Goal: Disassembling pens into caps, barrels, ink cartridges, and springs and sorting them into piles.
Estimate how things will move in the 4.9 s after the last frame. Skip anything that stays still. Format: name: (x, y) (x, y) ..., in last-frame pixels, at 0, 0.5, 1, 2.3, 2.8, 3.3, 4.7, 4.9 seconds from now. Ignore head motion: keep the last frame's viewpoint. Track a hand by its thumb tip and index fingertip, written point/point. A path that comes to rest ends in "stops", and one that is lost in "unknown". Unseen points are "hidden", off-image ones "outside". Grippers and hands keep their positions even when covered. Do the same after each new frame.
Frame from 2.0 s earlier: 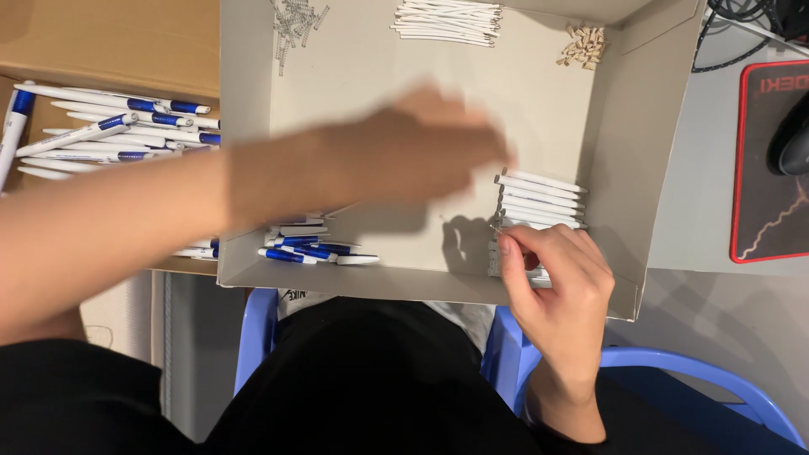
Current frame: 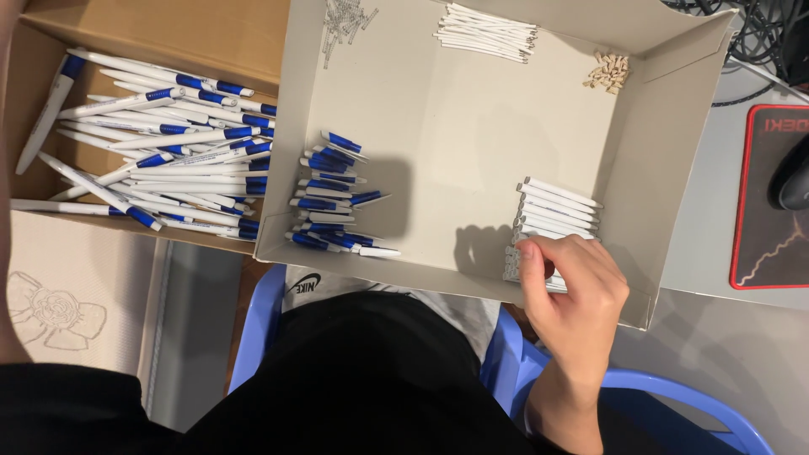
white pen barrel: hidden hidden (234, 45) (496, 220) (492, 215) (489, 224) (484, 233) (484, 230)
right hand: (533, 237)/(518, 251) (533, 239)/(518, 251) (535, 237)/(523, 246) (521, 233)/(528, 219) (530, 221)/(528, 224) (542, 216)/(540, 273) (533, 236)/(530, 264) (526, 235)/(523, 252)

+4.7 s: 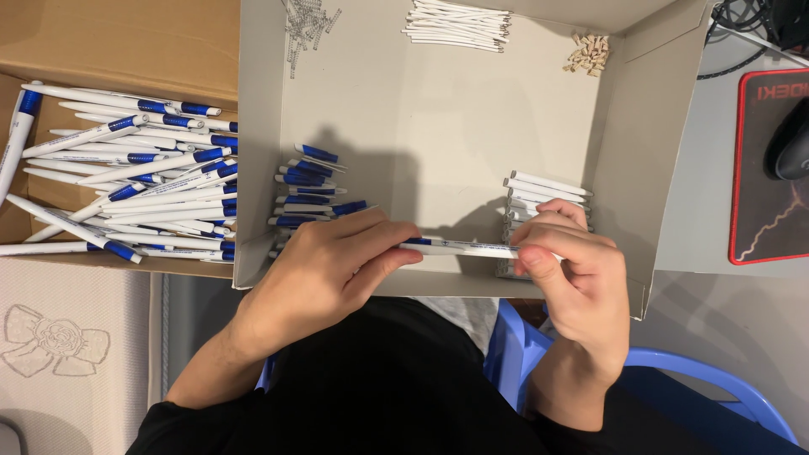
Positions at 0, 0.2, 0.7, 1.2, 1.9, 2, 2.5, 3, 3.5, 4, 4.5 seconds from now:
white pen barrel: (470, 249) (470, 246) (465, 240) (476, 229) (465, 229) (465, 231) (465, 231) (462, 234) (460, 236) stops
blue pen cap with white clip: (417, 243) (412, 240) (407, 235) (402, 230) (399, 229) (400, 230) (400, 230) (401, 233) (402, 234) stops
left hand: (407, 253)/(415, 243) (403, 245)/(405, 242) (401, 242)/(412, 230) (408, 249)/(416, 217) (403, 242)/(411, 226) (402, 242)/(412, 226) (402, 242)/(413, 227) (402, 244)/(414, 228) stops
right hand: (521, 248)/(522, 275) (515, 247)/(513, 263) (526, 227)/(526, 271) (514, 233)/(520, 225) (502, 235)/(508, 220) (508, 232)/(501, 219) (503, 233)/(494, 227) (501, 232)/(494, 232) (495, 236)/(487, 235) (488, 242)/(486, 236) (488, 241)/(480, 235)

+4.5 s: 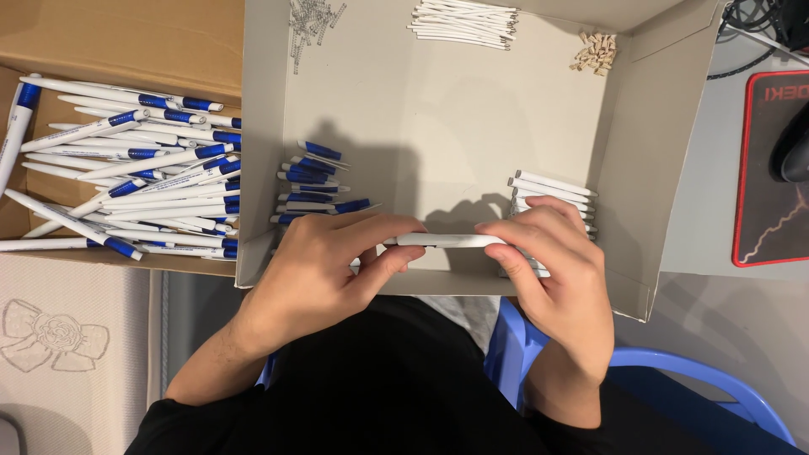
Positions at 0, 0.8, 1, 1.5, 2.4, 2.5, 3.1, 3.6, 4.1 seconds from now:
white pen barrel: (461, 240) (483, 232) (493, 232) (525, 236) (505, 254) (505, 252) (517, 242) (517, 250) (512, 260)
blue pen cap with white clip: (410, 240) (406, 232) (404, 221) (414, 238) (430, 257) (431, 260) (423, 254) (355, 216) hidden
left hand: (413, 251)/(422, 234) (406, 247)/(418, 224) (399, 239)/(409, 214) (406, 251)/(428, 224) (422, 265)/(415, 247) (420, 261)/(415, 249) (401, 256)/(398, 252) (334, 221)/(339, 195) (293, 192)/(272, 228)
right hand: (493, 242)/(485, 236) (497, 236)/(498, 233) (500, 237)/(505, 228) (516, 248)/(516, 240) (452, 252)/(509, 312) (455, 259)/(510, 311) (450, 282)/(438, 300) (462, 276)/(435, 274) (466, 270)/(446, 266)

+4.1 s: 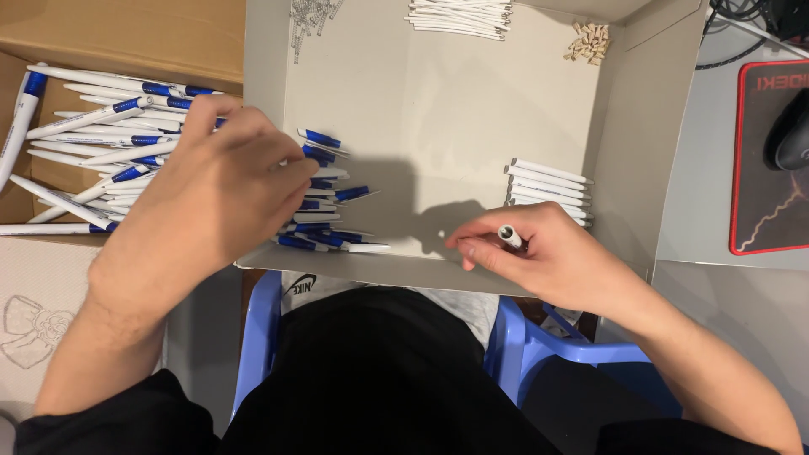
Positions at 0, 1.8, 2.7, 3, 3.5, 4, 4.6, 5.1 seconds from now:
white pen barrel: (511, 236) (435, 214) (502, 207) (526, 188) (573, 174) (557, 227) (543, 226) hidden
small beige pen plunger: (454, 244) (576, 48) hidden hidden hidden hidden hidden hidden
thin white ink cartridge: hidden hidden hidden (400, 206) (353, 203) (355, 207) (377, 207) (437, 259)
small metal spring: hidden hidden hidden (416, 203) (385, 199) (385, 206) (400, 205) (460, 262)
left hand: (295, 168)/(275, 202) (406, 209)/(403, 212) (417, 231)/(428, 204) (394, 214)/(413, 200) (368, 209)/(380, 198) (366, 216)/(375, 204) (366, 216)/(384, 201) (432, 262)/(444, 255)
right hand: (466, 246)/(446, 245) (555, 65)/(562, 70) (539, 201)/(533, 191) (570, 175)/(561, 170) (606, 182)/(594, 160) (595, 240)/(586, 221) (593, 226)/(599, 233) (486, 273)/(493, 278)

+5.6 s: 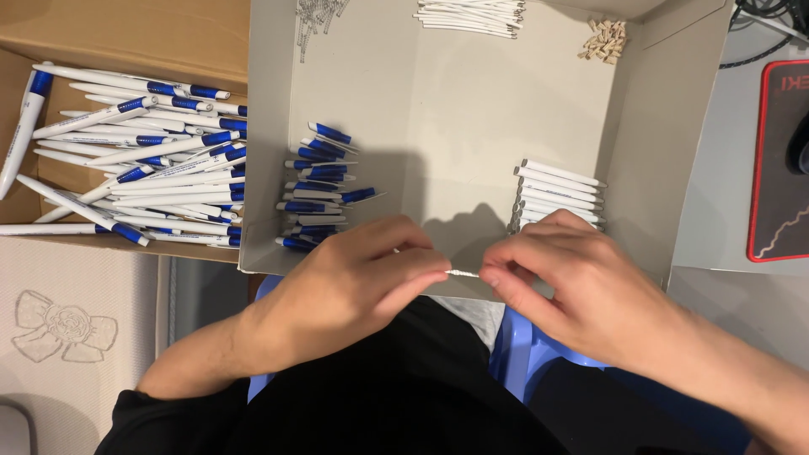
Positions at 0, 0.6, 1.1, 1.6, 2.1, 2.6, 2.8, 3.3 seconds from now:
thin white ink cartridge: (450, 272) (436, 284) (452, 274) (438, 289) (422, 275) (415, 262) (469, 246) hidden
small metal spring: (466, 274) (445, 284) (456, 274) (450, 290) (455, 275) (461, 261) hidden hidden
left hand: (438, 276)/(441, 273) (425, 283)/(429, 293) (442, 276)/(435, 282) (426, 285)/(410, 318) (400, 278)/(390, 316) (442, 263)/(456, 259) (452, 264)/(470, 242) (455, 242)/(446, 257)
right hand: (487, 279)/(486, 274) (461, 282)/(477, 283) (469, 283)/(474, 289) (471, 285)/(482, 273) (517, 271)/(525, 265) (477, 297)/(472, 274) (471, 282)/(468, 269) (461, 277)/(459, 277)

